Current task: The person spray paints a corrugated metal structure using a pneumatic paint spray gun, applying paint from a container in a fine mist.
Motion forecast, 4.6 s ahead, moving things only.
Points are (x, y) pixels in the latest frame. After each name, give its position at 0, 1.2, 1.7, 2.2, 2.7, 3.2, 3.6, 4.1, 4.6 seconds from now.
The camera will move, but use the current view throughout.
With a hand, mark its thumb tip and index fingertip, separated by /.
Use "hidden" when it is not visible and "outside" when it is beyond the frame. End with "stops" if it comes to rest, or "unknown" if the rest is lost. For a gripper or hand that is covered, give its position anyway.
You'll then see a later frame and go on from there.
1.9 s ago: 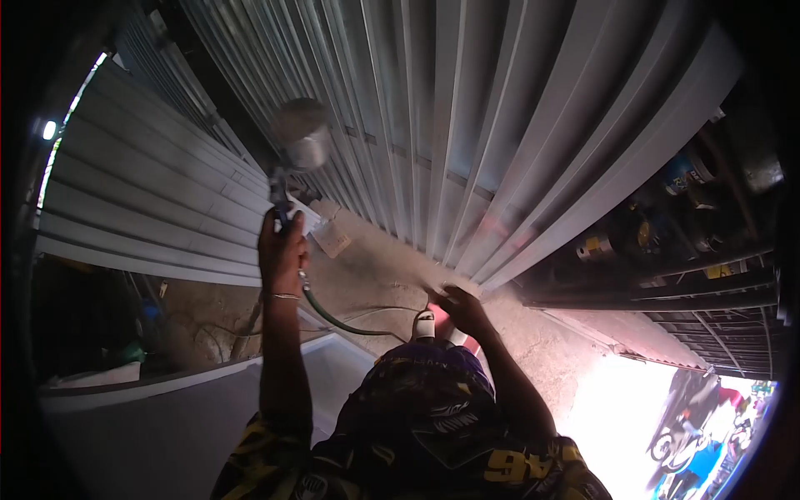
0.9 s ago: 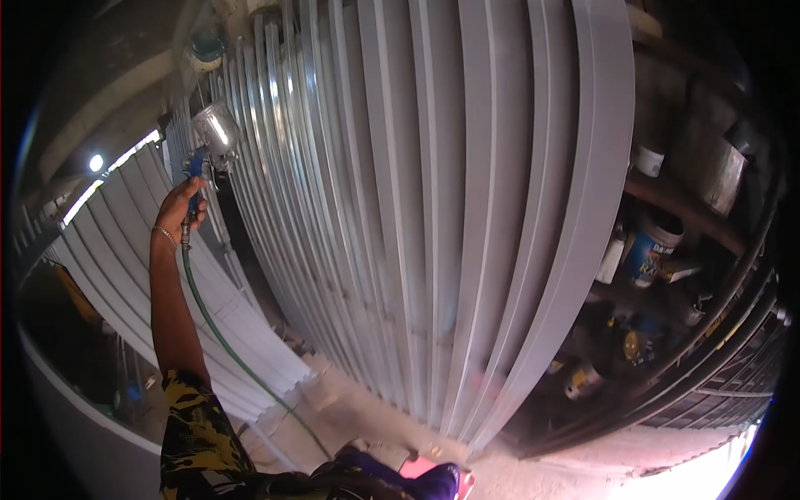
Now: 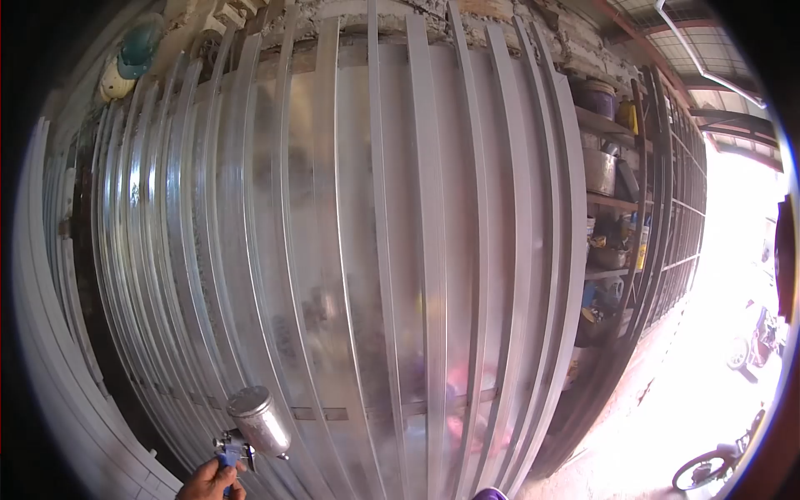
paint spray gun with metal cup: (250, 432) (192, 424) (130, 430) (108, 411) (97, 390) (87, 379) (89, 411) (84, 419) (45, 357)
left hand: (233, 469)/(242, 476) (173, 453)/(184, 458) (120, 463)/(127, 463) (98, 444)/(106, 445) (80, 418)/(89, 418) (70, 410)/(82, 412) (78, 447)/(87, 447) unknown
right hand: outside/(421, 492) outside outside outside outside outside outside outside outside

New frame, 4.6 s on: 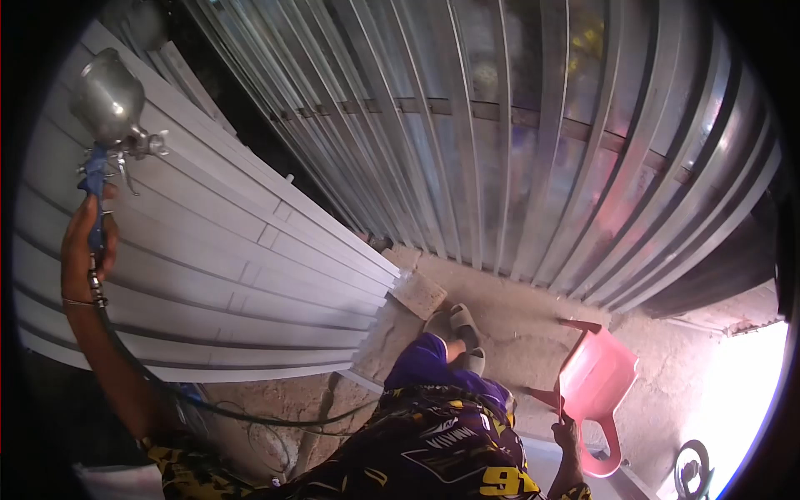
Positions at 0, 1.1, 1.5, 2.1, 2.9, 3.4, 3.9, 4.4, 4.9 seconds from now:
paint spray gun with metal cup: (110, 127) (172, 116) (218, 130) (244, 120) (479, 54) (552, 6) outside hidden hidden
green air hose: (244, 417) (221, 364) (206, 337) (184, 292) hidden hidden hidden hidden hidden
pink plastic chair: (596, 387) (547, 385) (537, 427) (666, 324) stops
left hand: (90, 193)/(108, 190) (144, 184)/(165, 176) (178, 187)/(201, 181) (203, 180)/(228, 180) (421, 102)/(436, 117) unknown
right hand: (555, 423)/(561, 403) (496, 446)/(500, 421) (466, 437)/(474, 417) (470, 371)/(484, 354) (582, 286)/(591, 280) unknown

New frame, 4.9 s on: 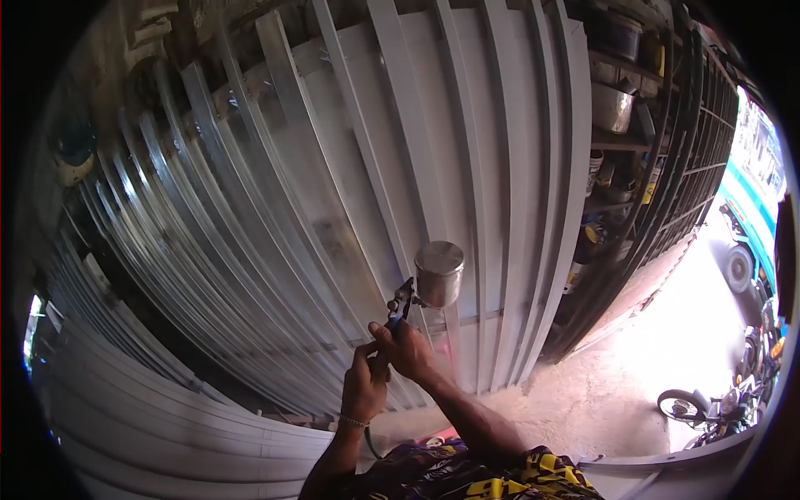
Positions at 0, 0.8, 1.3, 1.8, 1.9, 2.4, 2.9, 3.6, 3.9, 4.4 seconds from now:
paint spray gun with metal cup: (425, 285) (414, 146) (386, 147) (334, 156) (330, 152) (350, 67) outside outside outside outside
green air hose: (371, 444) (384, 393) (425, 408) (377, 440) (371, 441) (371, 339) (396, 275) (424, 280) (423, 281) (435, 281)
left hand: (385, 356)/(379, 348) (376, 253)/(374, 238) (368, 302)/(380, 295) (321, 330)/(342, 319) (316, 325)/(335, 312) (388, 360)/(405, 341) (380, 417)/(389, 418) (384, 429)/(388, 432) stops
right hand: (374, 325)/(388, 338) (357, 195)/(381, 189) (340, 216)/(382, 179) (293, 242)/(303, 241) (290, 244)/(298, 247) (324, 147)/(341, 142) (377, 18)/(413, 6) outside (395, 6)/outside outside

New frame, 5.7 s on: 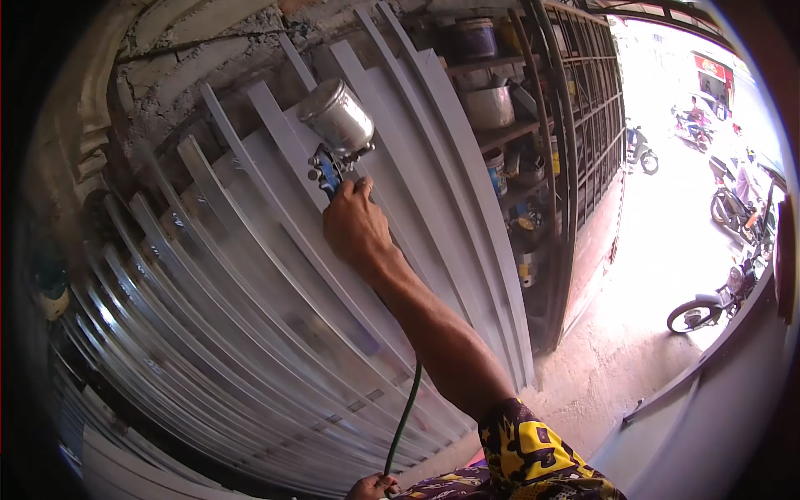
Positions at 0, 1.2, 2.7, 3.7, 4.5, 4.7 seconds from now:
paint spray gun with metal cup: (335, 135) (443, 305) (256, 118) (229, 55) (260, 115) (281, 144)
green air hose: (409, 403) (439, 454) (340, 414) (317, 377) (348, 399) (361, 407)
left hand: (386, 477)/(394, 485) (372, 499)/outside (323, 488)/(331, 492) (316, 483)/(330, 489) (329, 486)/(339, 493) (330, 488)/(338, 495)
right hand: (339, 210)/(351, 197) (438, 350)/(444, 345) (255, 195)/(269, 177) (215, 123)/(234, 107) (266, 181)/(280, 163) (291, 212)/(303, 194)

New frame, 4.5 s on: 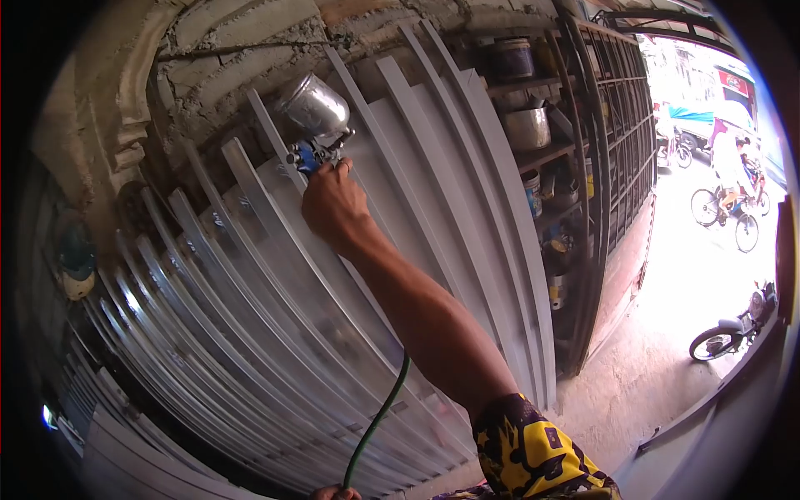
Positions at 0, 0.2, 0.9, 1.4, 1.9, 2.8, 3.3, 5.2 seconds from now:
paint spray gun with metal cup: (316, 125) (336, 154) (400, 259) (427, 303) (437, 331) (422, 280) (372, 206) hidden
green air hose: (385, 406) (395, 415) (417, 446) (427, 463) (433, 475) (414, 456) (396, 440) hidden
left hand: (350, 491)/(358, 499) (350, 493)/outside outside outside outside outside outside unknown
right hand: (320, 190)/(333, 173) (342, 222)/(354, 205) (401, 316)/(411, 304) (426, 353)/(435, 345) (436, 375)/(444, 369) (422, 332)/(430, 326) (374, 268)/(383, 257) unknown

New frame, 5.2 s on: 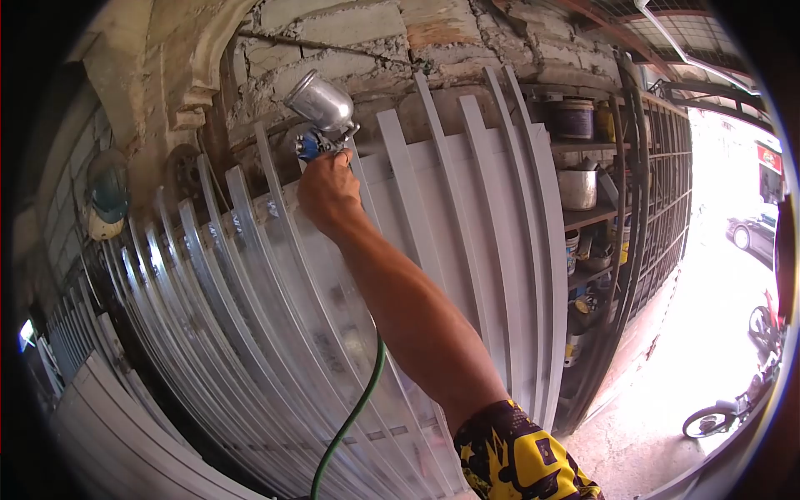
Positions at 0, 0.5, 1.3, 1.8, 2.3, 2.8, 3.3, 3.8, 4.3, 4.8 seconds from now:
paint spray gun with metal cup: hidden (329, 160) (389, 289) (407, 351) (417, 365) (416, 335) (417, 350) (398, 293) (359, 181) (347, 109)
green air hose: hidden (364, 428) (388, 470) (396, 495) outside (394, 490) (394, 494) (389, 473) (370, 440) (365, 416)

